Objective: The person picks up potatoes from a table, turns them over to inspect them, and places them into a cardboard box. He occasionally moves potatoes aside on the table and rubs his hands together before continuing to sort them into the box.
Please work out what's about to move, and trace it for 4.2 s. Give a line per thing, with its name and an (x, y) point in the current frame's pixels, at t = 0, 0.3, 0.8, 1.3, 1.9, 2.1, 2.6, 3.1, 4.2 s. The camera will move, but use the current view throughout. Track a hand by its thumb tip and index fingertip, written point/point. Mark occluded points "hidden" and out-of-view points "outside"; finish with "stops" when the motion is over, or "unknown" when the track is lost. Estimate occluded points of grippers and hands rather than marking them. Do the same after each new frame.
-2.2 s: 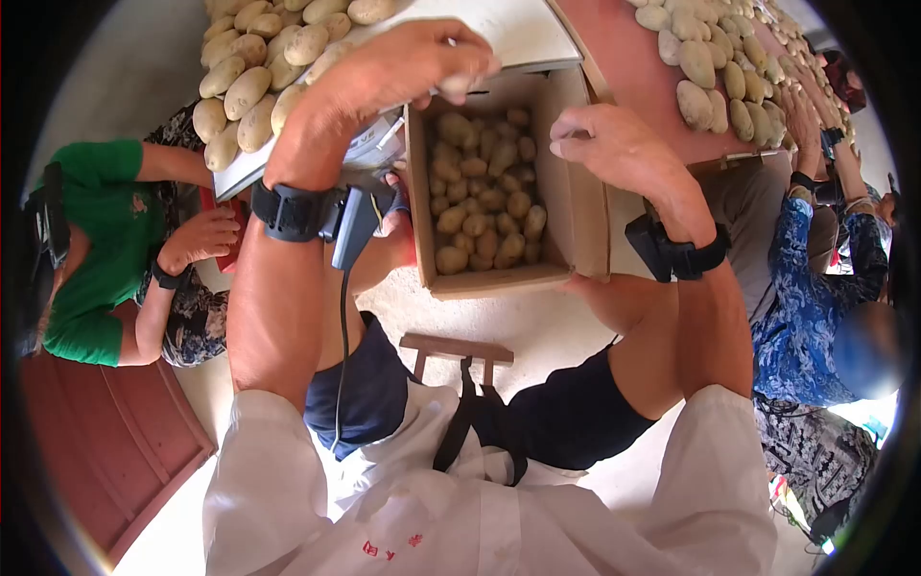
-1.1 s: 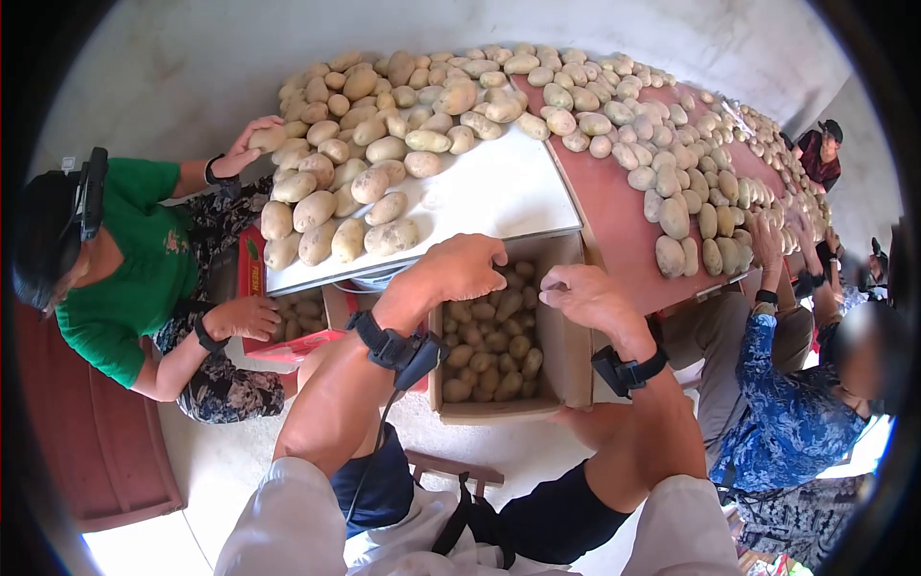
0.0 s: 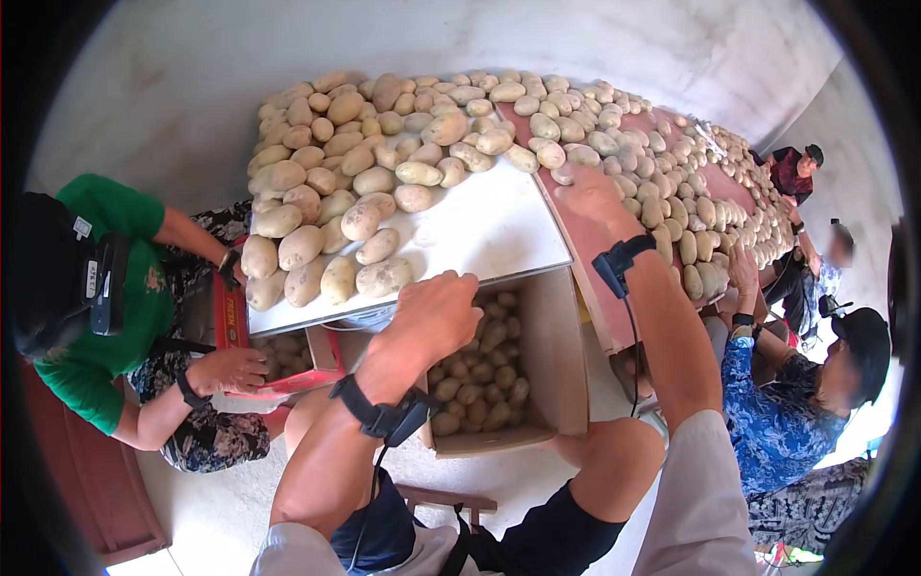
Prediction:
round blemished potato: (550, 154) (550, 154) (542, 151) (528, 194) (509, 213) (496, 216) (456, 234) stops
oval tan potato: hidden hidden hidden hidden (535, 204) (515, 199) (490, 213) (489, 223) (489, 223)
left hand: (473, 315)/(464, 298) (470, 324)/(460, 302) (485, 353)/(480, 329) (500, 357)/(494, 332) (496, 352)/(489, 329) (493, 350)/(488, 326) (481, 335)/(473, 311) (486, 334)/(476, 312) (486, 346)/(478, 323)
right hand: (558, 192)/(560, 177) (576, 151)/(589, 137) (535, 166)/(550, 142) (527, 209)/(530, 183) (537, 194)/(545, 179) (501, 209)/(512, 187) (484, 213)/(492, 200) (532, 230)/(536, 208) (518, 171)/(505, 140)

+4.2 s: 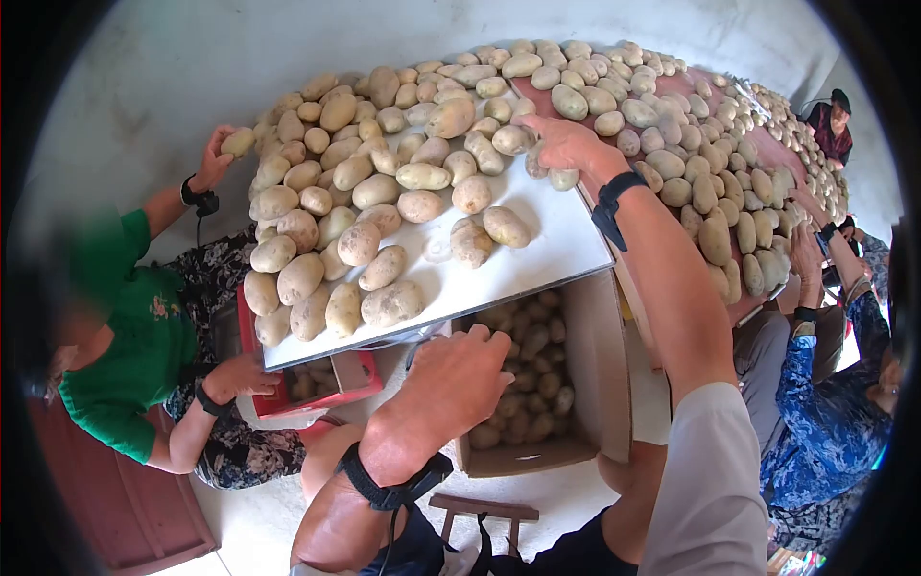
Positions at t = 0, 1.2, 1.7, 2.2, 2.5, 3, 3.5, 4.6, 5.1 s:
pale greenish potato: (563, 176) (586, 244) (577, 330) (540, 321) hidden hidden hidden hidden hidden
slender pale potato: (538, 161) (563, 220) (563, 220) (563, 220) (563, 220) (563, 220) (563, 220) (563, 220) (551, 214)
plump yellow potato: (514, 140) (524, 188) stops
left hand: (505, 380)/(496, 352) (507, 345)/(494, 323) (504, 338)/(491, 304) (505, 335)/(490, 301) (502, 334)/(488, 300) (494, 335)/(478, 303) (481, 331)/(468, 301) (489, 325)/(474, 296) (480, 328)/(467, 298)
right hand: (540, 157)/(521, 122) (576, 259)/(584, 217) (575, 352)/(569, 323) (562, 335)/(568, 314) (565, 339)/(571, 333) (523, 258)/(516, 217) (514, 269)/(503, 230) (571, 313)/(573, 312) (552, 226)/(554, 188)

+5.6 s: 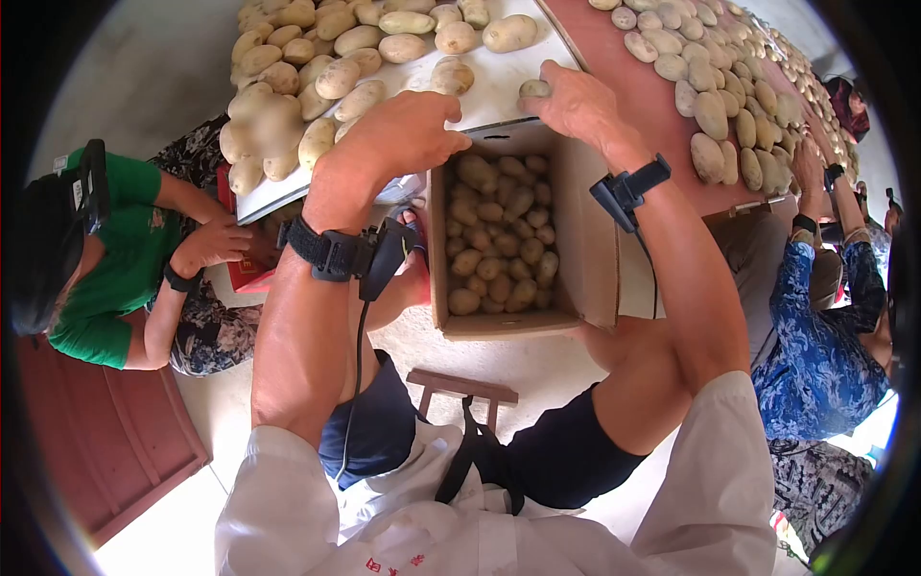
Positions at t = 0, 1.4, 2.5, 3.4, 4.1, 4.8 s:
round blemished potato: (452, 76) (448, 74) (530, 257) hidden hidden hidden
plump yellow potato: (509, 33) (509, 33) (509, 33) (500, 31) (518, 129) hidden
left hand: (463, 141)/(451, 117) (447, 125)/(430, 106) (456, 121)/(440, 111) (448, 125)/(436, 108) (452, 125)/(438, 104) (454, 120)/(439, 100)
right hand: (527, 100)/(547, 84) (446, 97)/(443, 68) (537, 227)/(548, 227) (511, 43)/(506, 15) (519, 145)/(540, 119) (553, 145)/(558, 143)

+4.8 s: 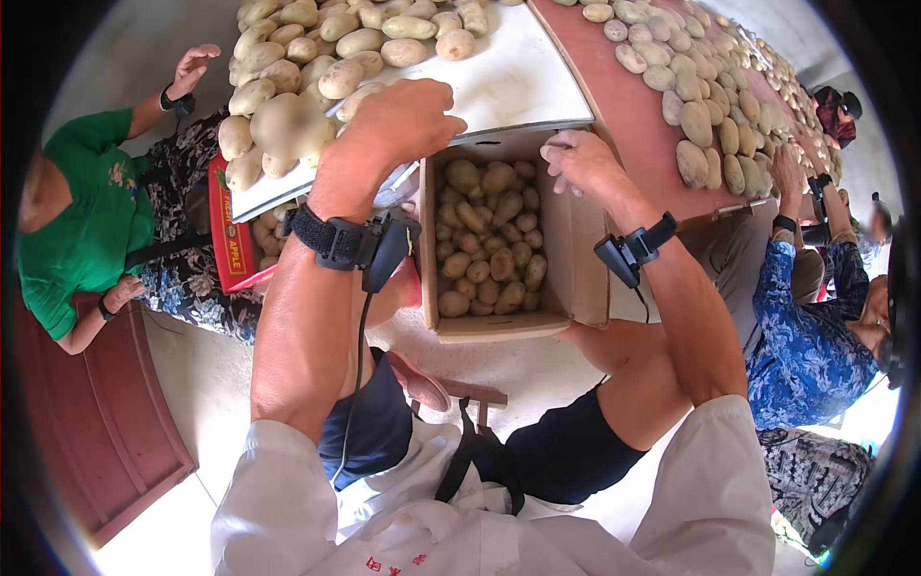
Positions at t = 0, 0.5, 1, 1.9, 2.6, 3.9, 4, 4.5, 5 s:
small round tan potato: (456, 45) (456, 45) (451, 45) (494, 197) hidden hidden hidden hidden hidden
pinkish oval potato: (404, 52) (404, 52) (404, 52) (404, 52) (404, 52) (524, 83) (535, 88) (585, 135) (612, 140)
long yellow potato: (410, 27) (410, 27) (410, 27) (410, 27) (410, 27) (497, 96) (499, 88) (466, 102) (476, 153)
left hand: (456, 121)/(441, 103) (451, 135)/(437, 121) (440, 137)/(425, 127) (429, 127)/(414, 117) (438, 133)/(424, 124) (487, 54)/(488, 58) (501, 52)/(499, 59) (492, 76)/(482, 82) (518, 152)/(516, 137)
right hand: (545, 150)/(550, 148) (526, 99)/(520, 88) (443, 55)/(451, 27) (489, 208)/(487, 181) (418, 44)/(413, 1) (548, 79)/(510, 55) (561, 87)/(518, 59) (597, 124)/(579, 99) (623, 128)/(604, 103)

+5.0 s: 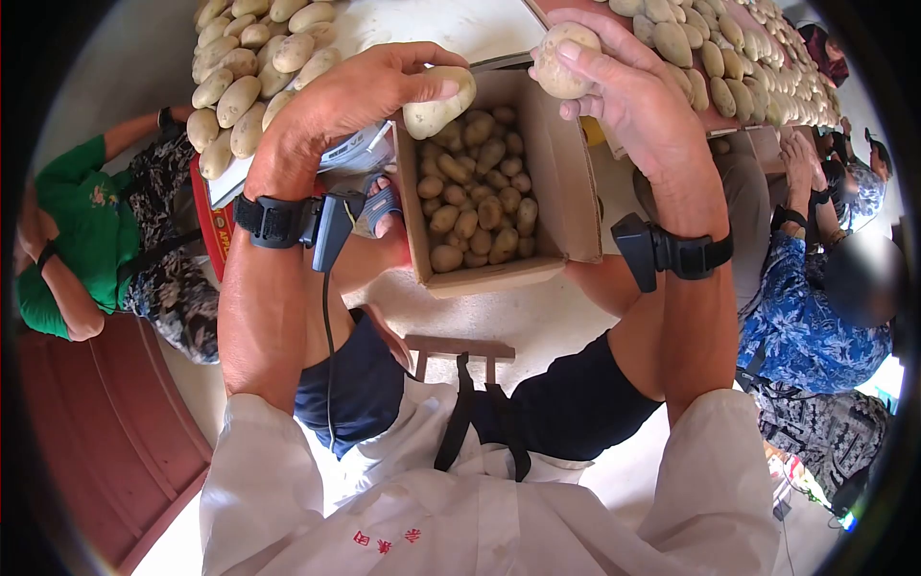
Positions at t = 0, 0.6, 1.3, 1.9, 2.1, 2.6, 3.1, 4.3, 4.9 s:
pinkish oval potato: (567, 60) (577, 59) (549, 126) hidden hidden hidden hidden hidden hidden
long yellow potato: (439, 101) (466, 127) hidden hidden hidden hidden hidden hidden hidden
left hand: (462, 88)/(465, 75) (457, 125)/(495, 103) (438, 76)/(447, 61) (433, 75)/(436, 61) (430, 74)/(431, 60) (419, 63)/(422, 53) (431, 87)/(427, 75) (495, 139)/(479, 117) (437, 134)/(425, 118)
right hand: (574, 44)/(554, 23) (584, 40)/(568, 22) (540, 125)/(523, 93) (541, 184)/(537, 163) (545, 161)/(542, 140) (597, 69)/(589, 68) (572, 68)/(570, 65) outside outside

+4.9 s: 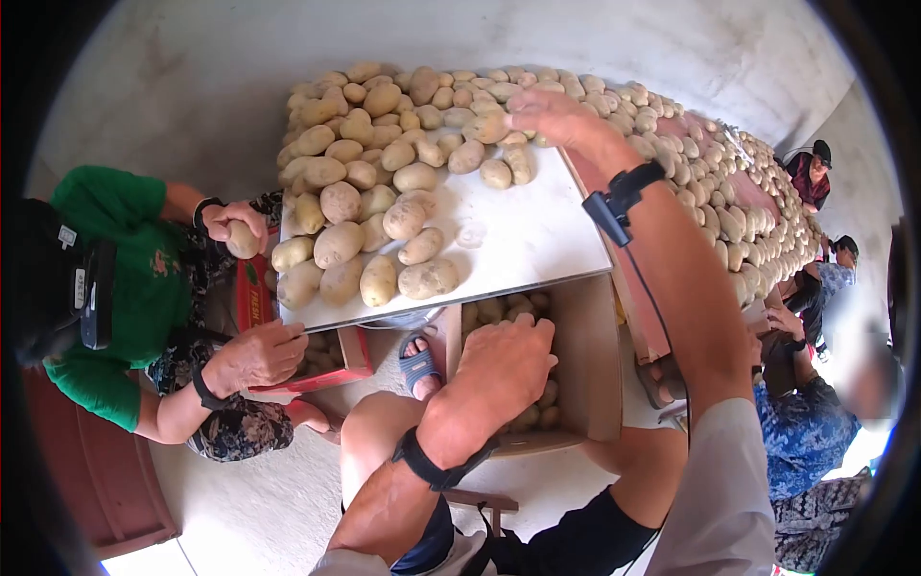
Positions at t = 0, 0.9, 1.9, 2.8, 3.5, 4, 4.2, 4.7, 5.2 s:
oval beige potato: (495, 174) (495, 174) (495, 174) (514, 228) (553, 268) (537, 270) (543, 258) (573, 249) (595, 275)
long mottled potato: (520, 164) hidden hidden (572, 215) hidden hidden hidden (660, 302) (642, 314)
large tan potato: (488, 127) (498, 147) (499, 158) hidden (585, 237) (591, 250) stops
oval brownish potato: (466, 157) (466, 157) (466, 157) (505, 176) (509, 179) (509, 179) (509, 179) hidden hidden
small tan potato: hidden hidden hidden (546, 175) (582, 209) stops
left hand: (549, 360)/(538, 343) (524, 369)/(515, 345) (534, 365)/(528, 343) (522, 323)/(511, 304) (558, 286)/(539, 245) (550, 276)/(522, 247) (563, 260)/(538, 266) (577, 213)/(591, 225) (608, 226)/(617, 251)
right hand: (504, 119)/(510, 104) (467, 150)/(470, 126) (477, 146)/(482, 131) (505, 194)/(510, 162) (567, 253)/(580, 218) (589, 267)/(591, 228) (592, 273)/(593, 237) (678, 283)/(655, 265) (665, 286)/(633, 289)

